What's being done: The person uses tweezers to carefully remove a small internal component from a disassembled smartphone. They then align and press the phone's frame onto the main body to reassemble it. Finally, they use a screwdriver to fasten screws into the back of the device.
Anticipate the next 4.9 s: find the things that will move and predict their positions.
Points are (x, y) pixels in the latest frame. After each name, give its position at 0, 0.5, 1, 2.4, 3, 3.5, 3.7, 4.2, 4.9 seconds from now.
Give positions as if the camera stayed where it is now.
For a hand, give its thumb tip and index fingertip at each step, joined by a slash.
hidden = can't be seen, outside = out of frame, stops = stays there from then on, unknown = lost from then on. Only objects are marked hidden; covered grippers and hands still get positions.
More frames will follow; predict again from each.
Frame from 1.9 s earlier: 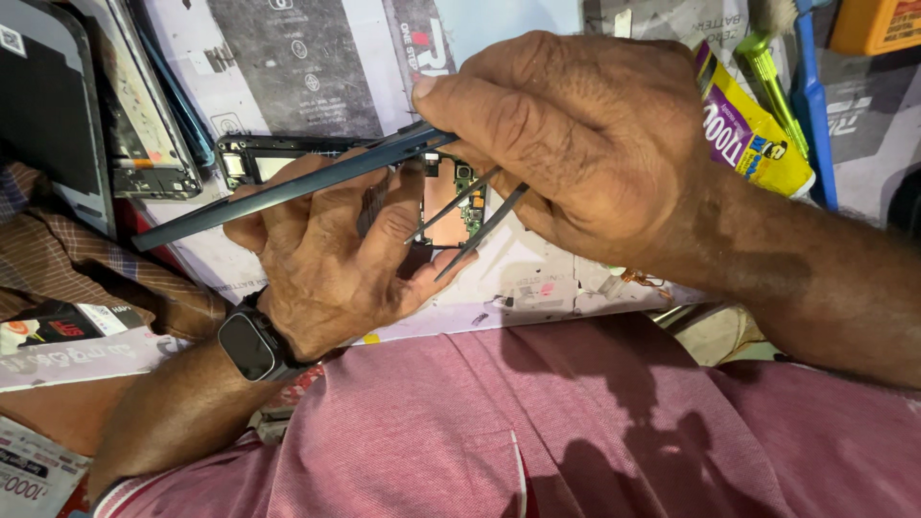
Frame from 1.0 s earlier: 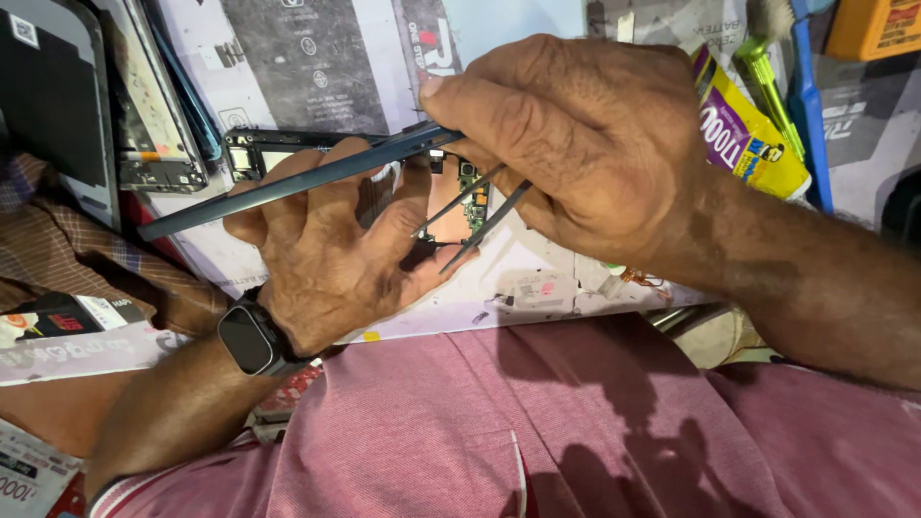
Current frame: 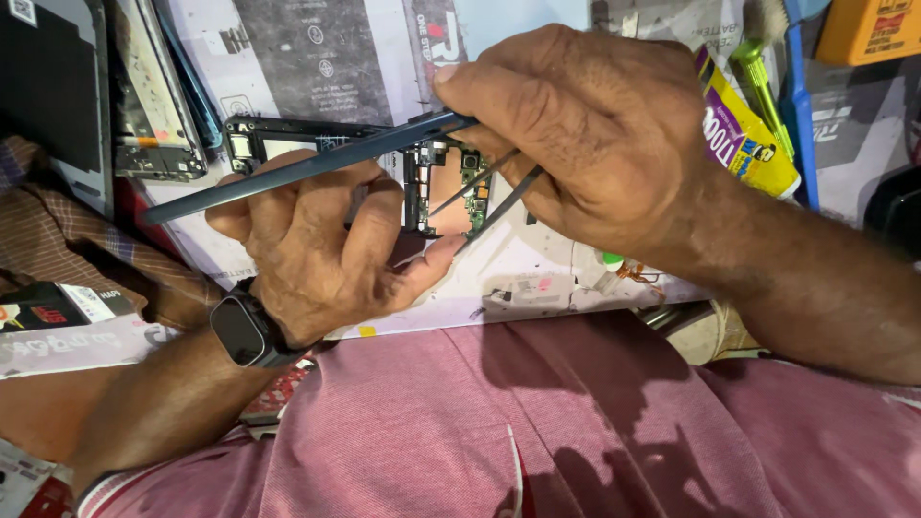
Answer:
left hand: (447, 233)/(378, 203) (448, 235)/(400, 183) (449, 241)/(411, 174) (436, 258)/(406, 182) (447, 235)/(411, 170) (441, 236)/(410, 174) (440, 233)/(410, 175) (452, 245)/(394, 174) (451, 240)/(403, 180)
right hand: (503, 124)/(463, 83) (485, 130)/(470, 76) stops

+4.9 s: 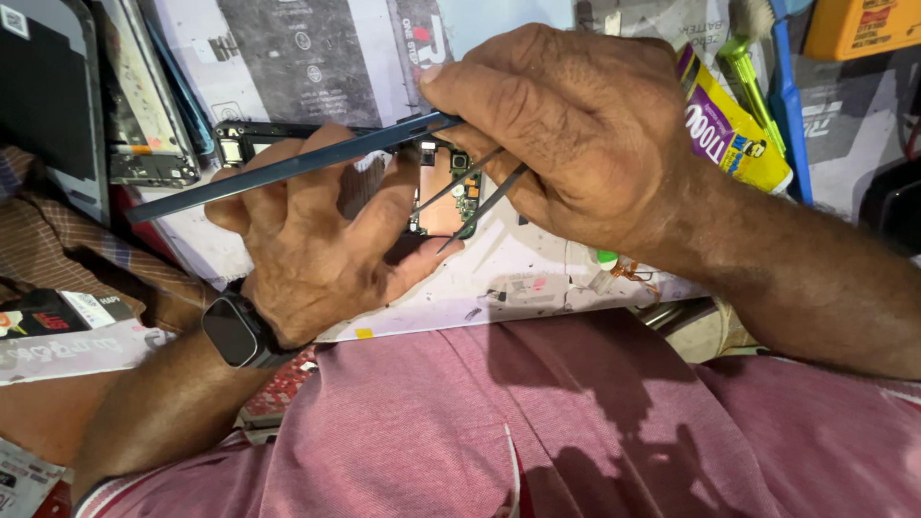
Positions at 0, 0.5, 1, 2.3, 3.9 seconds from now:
dark blue phone frame: (295, 165) (295, 169) (295, 165) (322, 126) (318, 106)
metal tweezers: (488, 174) (494, 185) (491, 176) (503, 104) (502, 120)
left hand: (443, 243)/(395, 185) (438, 251)/(368, 189) (440, 243)/(403, 179) (388, 259)/(330, 209) (459, 223)/(420, 142)
right hand: (467, 128)/(453, 81) (477, 126)/(450, 86) (471, 127)/(453, 84) (475, 103)/(464, 73) (469, 100)/(453, 74)

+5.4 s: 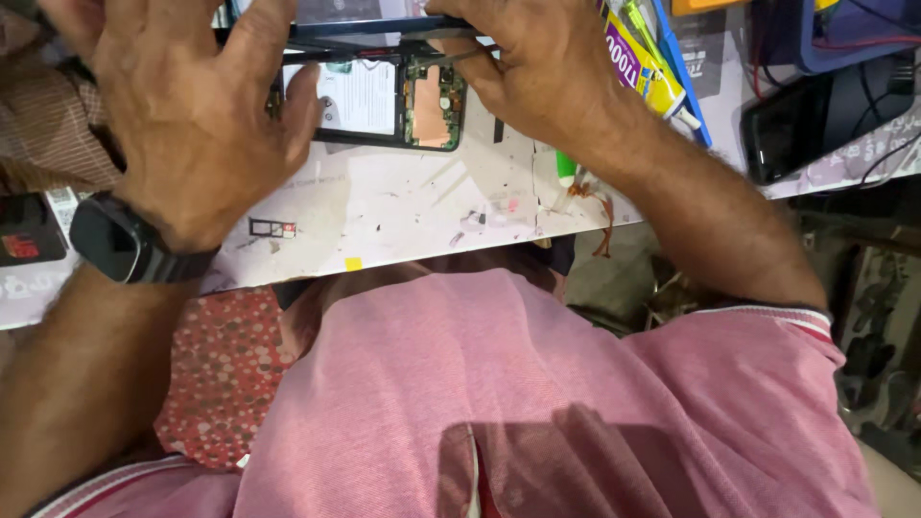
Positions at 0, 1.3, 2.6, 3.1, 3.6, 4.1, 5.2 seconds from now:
dark blue phone frame: (338, 32) (284, 91) (307, 84) (315, 63) (312, 36) (295, 28) (294, 37)
metal tweezers: (472, 48) (488, 17) (451, 32) (415, 12) stops
left hand: (261, 87)/(258, 34) (260, 126)/(261, 102) (270, 135)/(249, 107) (263, 111)/(241, 78) (323, 127)/(323, 104) (375, 135)/(369, 76) (378, 127)/(367, 89)
right hand: (446, 41)/(440, 12) (496, 44)/outside (502, 50)/(479, 20) (479, 99)/(455, 41) (461, 56)/(450, 32) (462, 57)/(444, 20) (444, 64)/(441, 31)

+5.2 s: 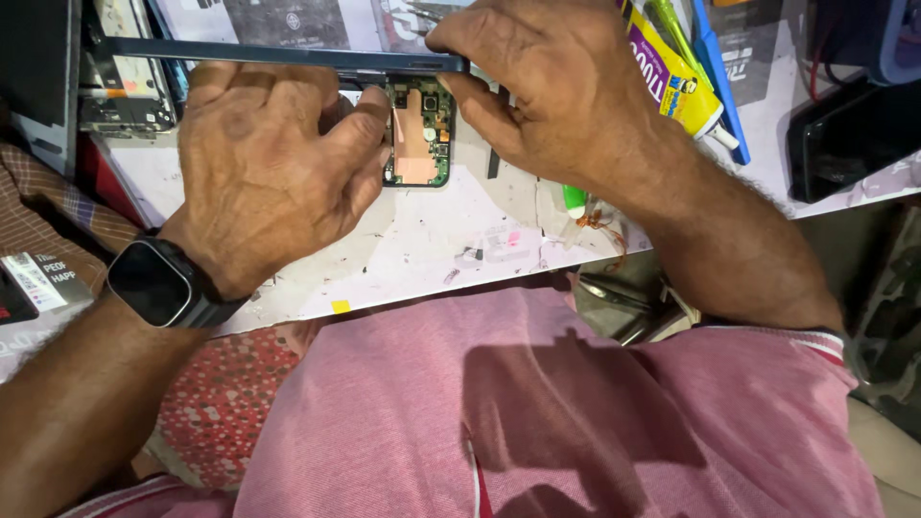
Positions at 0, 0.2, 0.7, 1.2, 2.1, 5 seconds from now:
dark blue phone frame: (288, 56) (286, 59) (287, 57) (290, 52) (316, 101) (377, 104)
smartphone body with exposed battery: (328, 127) (328, 127) (328, 127) (328, 127) (328, 127) (374, 113)
left hand: (384, 145)/(372, 105) (385, 133)/(356, 131) (385, 152)/(375, 101) (389, 154)/(373, 103) (223, 126)/(234, 112) unknown
right hand: (456, 78)/(453, 46) (462, 81)/(451, 45) (456, 80)/(452, 49) (455, 78)/(451, 48) (473, 150)/(455, 93) (429, 119)/(402, 87)

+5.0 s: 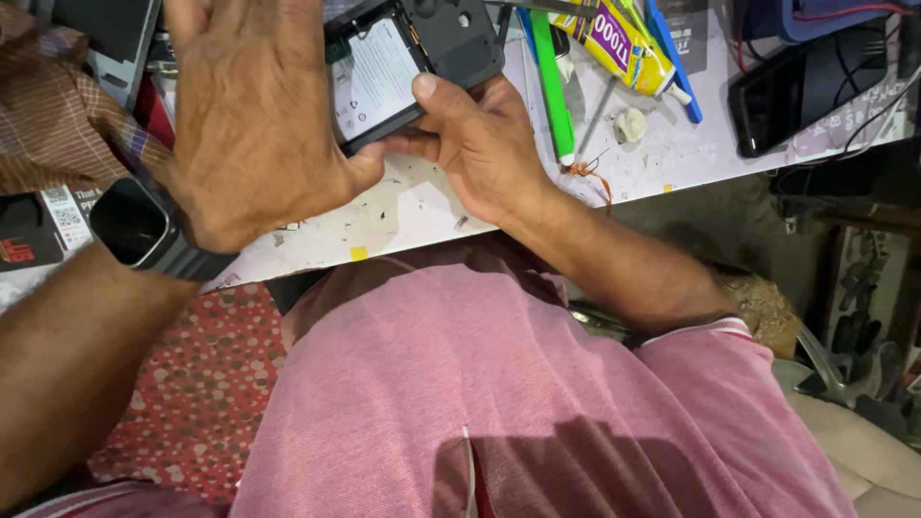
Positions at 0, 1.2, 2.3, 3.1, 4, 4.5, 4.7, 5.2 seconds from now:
dark blue phone frame: (381, 69) (389, 92) (391, 120) (384, 133) (379, 115) (399, 147) (407, 161) (386, 149)
smartphone body with exposed battery: (378, 78) (387, 104) (391, 129) (384, 142) (383, 125) (406, 151) (412, 161) (389, 147)
right hand: (428, 81)/(403, 58) (430, 67)/(407, 39) (434, 55)/(400, 53) (423, 68)/(397, 79) (418, 32)/(391, 37) (402, 79)/(378, 94) (387, 98)/(370, 111) (411, 137)/(399, 109)

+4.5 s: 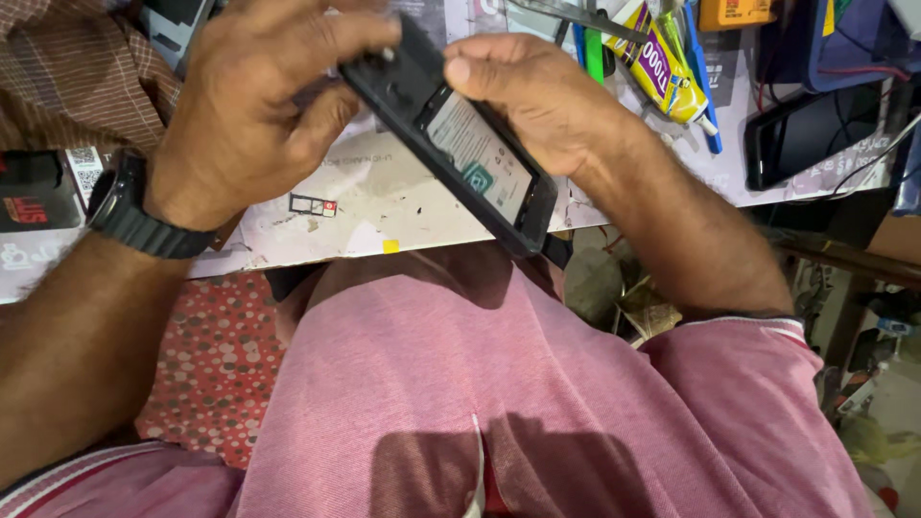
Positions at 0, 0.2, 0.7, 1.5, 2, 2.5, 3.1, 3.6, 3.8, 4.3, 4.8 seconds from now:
dark blue phone frame: (449, 137) (454, 151) (434, 136) (425, 120) (429, 115) (426, 118) (410, 111) (421, 86) (428, 94) (450, 112) (465, 112)
smartphone body with exposed battery: (455, 141) (459, 151) (436, 135) (425, 118) (429, 112) (426, 114) (414, 107) (430, 87) (435, 99) (450, 112) (465, 112)
left hand: (333, 86)/(367, 39) (343, 86)/(372, 76) (320, 78)/(345, 72) (378, 116)/(379, 84) (367, 108)/(362, 79) (370, 109)/(364, 79) (305, 75)/(284, 49) (333, 64)/(335, 36) (343, 78)/(336, 43) (458, 139)/(442, 101) (462, 123)/(457, 103)
right hand: (459, 67)/(427, 79) (441, 85)/(416, 96) (466, 128)/(453, 98) (444, 151)/(452, 114) (478, 158)/(497, 113) (489, 156)/(505, 122) (499, 147)/(510, 124) (493, 158)/(559, 60) (524, 116)/(541, 59) (507, 124)/(525, 92) (497, 139)/(511, 98)

